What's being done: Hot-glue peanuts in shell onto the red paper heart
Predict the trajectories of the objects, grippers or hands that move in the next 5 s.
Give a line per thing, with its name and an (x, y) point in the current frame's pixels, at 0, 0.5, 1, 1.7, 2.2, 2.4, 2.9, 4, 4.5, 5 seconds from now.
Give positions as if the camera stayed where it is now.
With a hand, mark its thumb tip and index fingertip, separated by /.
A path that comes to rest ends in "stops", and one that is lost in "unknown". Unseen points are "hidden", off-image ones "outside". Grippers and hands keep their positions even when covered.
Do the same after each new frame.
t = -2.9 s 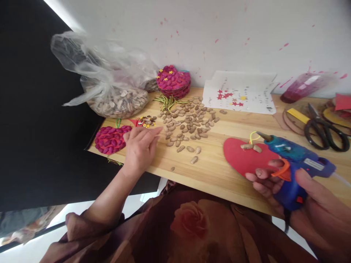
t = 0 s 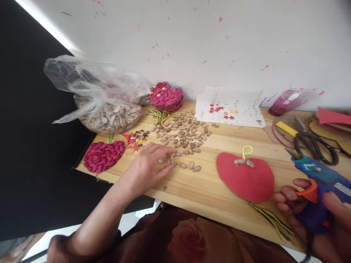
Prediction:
left hand: (170, 163)/(176, 151) (184, 183)/(194, 177) (176, 172)/(183, 166) (182, 166)/(188, 159) (207, 156)/(214, 153) (210, 156)/(212, 152) (180, 139)/(181, 139) (179, 148)/(178, 150) (175, 136)/(179, 135) (187, 128)/(192, 128)
right hand: (312, 191)/(299, 185) (310, 191)/(295, 184) (317, 195)/(297, 186) (314, 196)/(295, 185) (310, 195)/(295, 184) (312, 197)/(296, 185) (309, 194)/(291, 184) unknown

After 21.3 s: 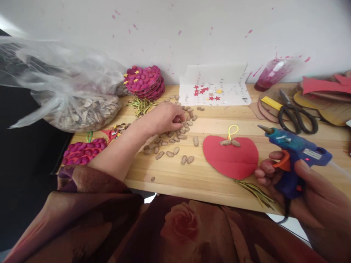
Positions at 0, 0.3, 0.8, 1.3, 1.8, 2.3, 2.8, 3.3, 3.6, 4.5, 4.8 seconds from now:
blue hot glue gun: (297, 149) (298, 150) (299, 152) (306, 155) (305, 155) (303, 155) (303, 156) (307, 158) (313, 163) (344, 196) (335, 200)
peanut shell: hidden hidden hidden hidden (192, 158) (193, 162) (194, 163) (196, 161) (196, 161) (232, 164) (238, 168)
left hand: (179, 124)/(182, 123) (179, 123)/(182, 124) (189, 165)/(193, 167) (191, 152)/(194, 151) (189, 163)/(194, 155) (187, 163)/(190, 159) (193, 161)/(193, 164) (197, 160)/(194, 164) (197, 160)/(191, 165) (240, 170)/(229, 166) (246, 173)/(234, 172)
right hand: (289, 162)/(274, 157) (289, 164)/(272, 158) (289, 162)/(273, 161) (297, 167)/(280, 164) (294, 165)/(279, 164) (294, 167)/(276, 164) (294, 168)/(277, 165) (300, 168)/(278, 164) (303, 173)/(278, 169) (321, 207)/(282, 206) (313, 213)/(275, 210)

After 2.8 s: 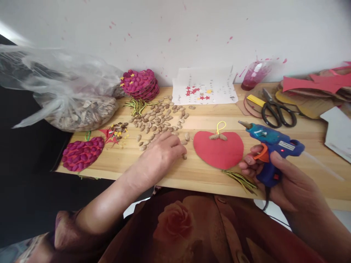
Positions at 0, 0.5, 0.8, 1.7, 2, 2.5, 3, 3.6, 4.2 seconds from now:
blue hot glue gun: (274, 142) (278, 144) (282, 148) (298, 171) (294, 174) (287, 175) (286, 174) (283, 173) (280, 183)
peanut shell: (184, 156) (187, 154) (187, 154) (213, 151) (218, 154) (217, 155) (215, 154) (214, 154) (210, 147)
left hand: (183, 153)/(184, 157) (187, 153)/(185, 157) (187, 153)/(182, 158) (217, 154)/(211, 154) (222, 157)/(215, 158) (221, 157)/(215, 157) (219, 158)/(213, 156) (218, 157)/(213, 155) (212, 152)/(209, 151)
right hand: (267, 154)/(255, 153) (271, 153)/(256, 152) (273, 157)/(256, 157) (281, 180)/(255, 185) (274, 186)/(250, 190) (267, 184)/(250, 193) (266, 183)/(250, 193) (263, 183)/(249, 193) (261, 194)/(247, 197)

